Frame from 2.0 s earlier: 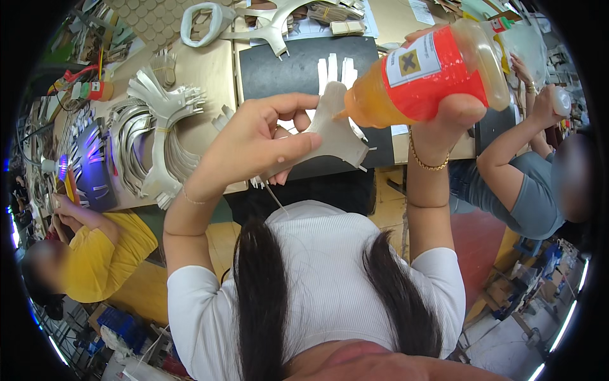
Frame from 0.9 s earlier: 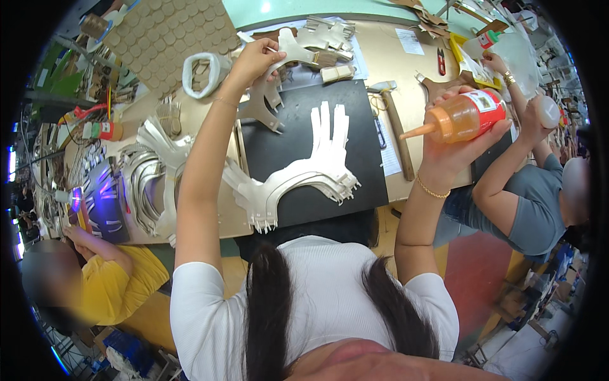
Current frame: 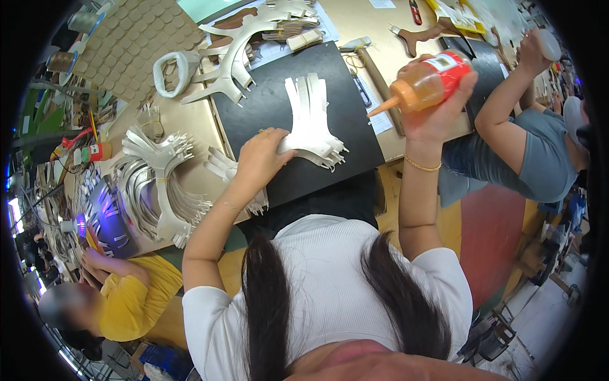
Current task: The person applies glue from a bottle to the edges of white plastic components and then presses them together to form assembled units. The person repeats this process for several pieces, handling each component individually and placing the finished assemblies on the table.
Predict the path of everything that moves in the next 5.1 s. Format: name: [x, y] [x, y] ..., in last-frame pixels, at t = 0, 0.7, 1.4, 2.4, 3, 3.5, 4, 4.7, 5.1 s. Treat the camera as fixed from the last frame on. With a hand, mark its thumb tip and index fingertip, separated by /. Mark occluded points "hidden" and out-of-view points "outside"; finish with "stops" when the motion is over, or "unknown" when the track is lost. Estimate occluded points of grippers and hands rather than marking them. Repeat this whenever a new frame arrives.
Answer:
glue bottle with red label: [428, 82] [362, 106] [354, 127] [387, 109] [394, 107] [398, 109] [394, 107] [398, 108] [311, 141]
white branched cutout piece: [284, 146] [270, 138] [192, 135] [244, 114] stops
white branched cutout piece: hidden hidden hidden [285, 153] [252, 141] [273, 152] [281, 154] [201, 119] [206, 135]
left hand: [293, 153]/[285, 135] [270, 144]/[270, 129] [208, 148]/[197, 134] [293, 161]/[287, 142] [254, 153]/[246, 138] [276, 162]/[267, 139] [290, 165]/[285, 146] [212, 134]/[209, 119] [197, 150]/[190, 138]
right hand: [472, 77]/[426, 57] [384, 78]/[355, 86] [363, 93]/[343, 101] [408, 84]/[381, 87] [416, 84]/[388, 83] [421, 86]/[393, 85] [419, 84]/[391, 83] [420, 85]/[389, 87] [324, 108]/[302, 115]

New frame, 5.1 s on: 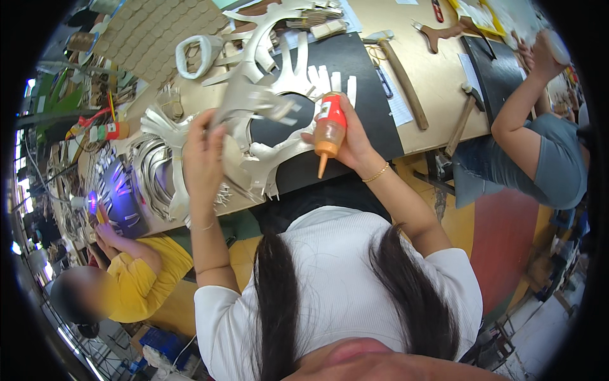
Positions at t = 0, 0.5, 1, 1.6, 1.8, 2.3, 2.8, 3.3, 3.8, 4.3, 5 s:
glue bottle with red label: [331, 127] [377, 108] [414, 103] [438, 103] [441, 106] [430, 82] [393, 27] [374, 28] [371, 50] [432, 36] [383, 99]
white branched cutout piece: [276, 87] [276, 87] [267, 87] [303, 138] hidden hidden hidden hidden hidden hidden hidden
white branched cutout piece: [226, 112] [249, 83] [264, 82] [304, 132] [307, 138] [301, 136] [283, 152] [279, 149] [277, 142] [269, 142] [212, 50]
left hand: [217, 126]/[210, 116] [254, 89]/[244, 74] [273, 90]/[262, 79] [304, 147]/[298, 121] [319, 144]/[313, 123] [315, 143]/[307, 130] [302, 157]/[301, 117] [303, 158]/[301, 118] [298, 148]/[300, 110] [284, 149]/[284, 118] [227, 40]/[225, 28]
right hand: [345, 95]/[324, 101] [399, 83]/[360, 97] [440, 84]/[402, 89] [465, 89]/[428, 88] [469, 91]/[431, 89] [474, 73]/[433, 53] [456, 33]/outside [411, 30]/outside [403, 78]/[395, 6] [482, 42]/[412, 10] [405, 72]/[369, 88]

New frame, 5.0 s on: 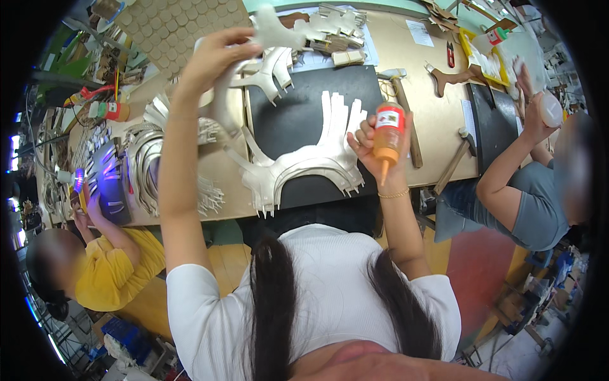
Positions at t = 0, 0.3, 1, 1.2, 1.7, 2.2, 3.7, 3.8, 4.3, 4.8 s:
glue bottle with red label: [388, 136] [424, 144] [425, 120] [430, 96] [409, 81] [407, 96] [469, 112] [459, 108] [458, 119] [434, 104]
white branched cutout piece: [240, 55] [268, 44] [262, 67] [262, 67] [262, 67] [262, 67] hidden hidden hidden hidden
white branched cutout piece: [297, 159] [297, 159] [306, 160] [300, 158] [299, 173] hidden [253, 90] stops
left hand: [255, 48]/[254, 35] [282, 47]/[274, 36] [320, 163]/[315, 148] [316, 168]/[315, 142] [312, 178]/[324, 145] unknown
right hand: [413, 115]/[379, 125] [449, 128]/[415, 128] [466, 117]/[427, 94] [475, 108]/[446, 66] [446, 103]/[431, 40] [450, 133]/[435, 54] [517, 146]/[490, 86] [509, 139]/[482, 81] [503, 143]/[476, 91] [471, 128]/[454, 68]

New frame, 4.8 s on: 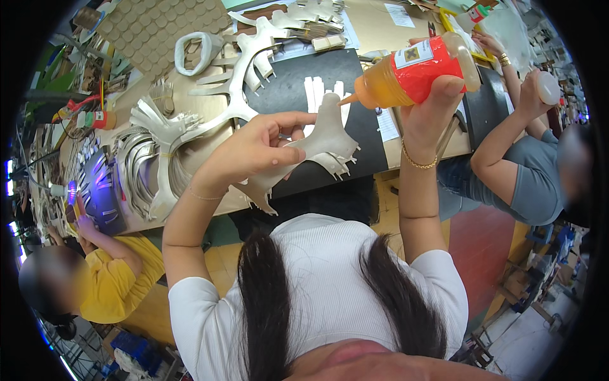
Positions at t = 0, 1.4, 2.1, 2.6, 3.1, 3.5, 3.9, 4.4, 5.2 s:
glue bottle with red label: [416, 72] [442, 71] [468, 80] [451, 86] [396, 86] [419, 91] [431, 95] [424, 97] [426, 86]
white branched cutout piece: [300, 150] [296, 155] [232, 92] stops
stack of white cutout pieces: [316, 158] [316, 158] [316, 158] [288, 150] [304, 161] [315, 133] [312, 121] [287, 133] [283, 131]
white branched cutout piece: hidden hidden hidden hidden hidden hidden hidden [290, 126] [305, 131]
left hand: [303, 161]/[318, 126] [300, 159]/[312, 126] [239, 75]/[227, 62] [278, 178]/[265, 144] [292, 172]/[294, 155] [317, 125]/[315, 124] [325, 135]/[313, 101] [312, 133]/[299, 108] [303, 124]/[299, 101]
right hand: [456, 90]/[433, 38] [481, 120]/[474, 44] [522, 116]/[491, 59] [498, 95]/[466, 57] [435, 67]/[397, 55] [458, 81]/[424, 63] [468, 87]/[438, 69] [464, 90]/[435, 73] [471, 114]/[446, 59]

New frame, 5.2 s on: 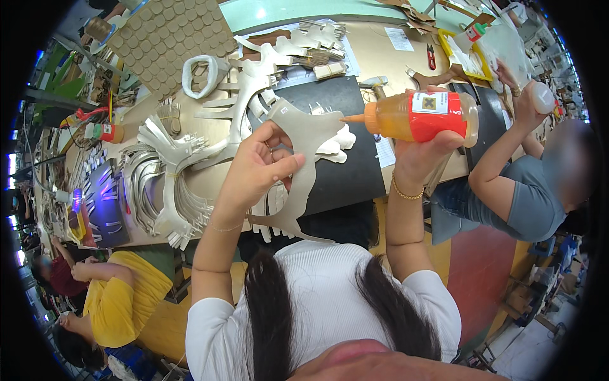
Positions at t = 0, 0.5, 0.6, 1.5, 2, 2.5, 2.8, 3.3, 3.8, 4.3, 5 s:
glue bottle with red label: [419, 117] [413, 116] [409, 116] [473, 121] [487, 140] [478, 134] [446, 117] [398, 127] [388, 132] [399, 134] [492, 154]
white branched cutout piece: [304, 162] [301, 165] [301, 164] [303, 161] [370, 80] [353, 80] [353, 80] [353, 80] [353, 80] [353, 80] hidden
white branched cutout piece: hidden hidden hidden hidden hidden [296, 157] [289, 159] [289, 175] [291, 179] [291, 177] [377, 105]
left hand: [303, 156]/[299, 132] [301, 160]/[298, 134] [301, 160]/[297, 135] [302, 148]/[297, 123] [356, 64]/[349, 58] [315, 111]/[303, 104] [308, 159]/[295, 148] [297, 167]/[292, 140] [299, 171]/[295, 142] [299, 166]/[295, 140] [365, 85]/[357, 78]
right hand: [461, 145]/[440, 88] [451, 143]/[436, 84] [447, 144]/[432, 83] [515, 146]/[489, 98] [524, 159]/[503, 123] [514, 148]/[493, 115] [487, 125]/[457, 95] [431, 146]/[416, 99] [410, 156]/[411, 101] [416, 161]/[430, 101] [523, 173]/[508, 139]

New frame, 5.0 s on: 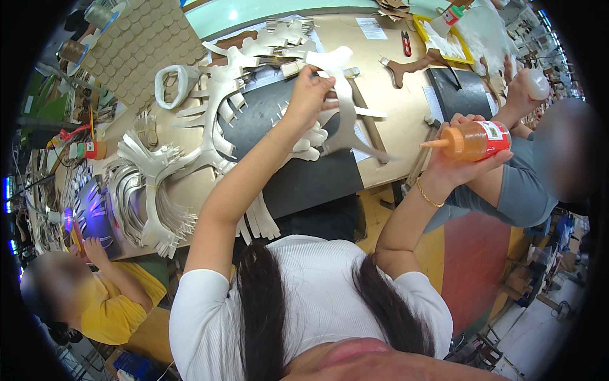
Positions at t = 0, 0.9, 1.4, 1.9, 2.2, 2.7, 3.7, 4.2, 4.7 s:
glue bottle with red label: [473, 140] [396, 115] [366, 126] [337, 133] [324, 139] [432, 120] [441, 142] [387, 136] [364, 129]
white branched cutout piece: [344, 98] [318, 89] [318, 89] [318, 89] [318, 89] [318, 89] hidden hidden hidden
white branched cutout piece: hidden [266, 158] [251, 174] [245, 180] [243, 180] [227, 176] [341, 113] stops
white branched cutout piece: hidden hidden hidden hidden hidden [346, 169] [346, 169] [346, 169] [334, 182]
left hand: [332, 79]/[325, 72] [273, 163]/[266, 155] [262, 173]/[258, 135] [258, 178]/[256, 140] [255, 177]/[252, 140] [238, 173]/[234, 137] [330, 92]/[319, 86] [314, 149]/[302, 139] [304, 187]/[297, 170]
right hand: [508, 158]/[490, 123] [440, 122]/[416, 91] [398, 148]/[386, 94] [346, 162]/[365, 94] [319, 171]/[349, 99] [484, 138]/[431, 86] [474, 141]/[442, 120] [414, 121]/[381, 121] [389, 108]/[356, 115]

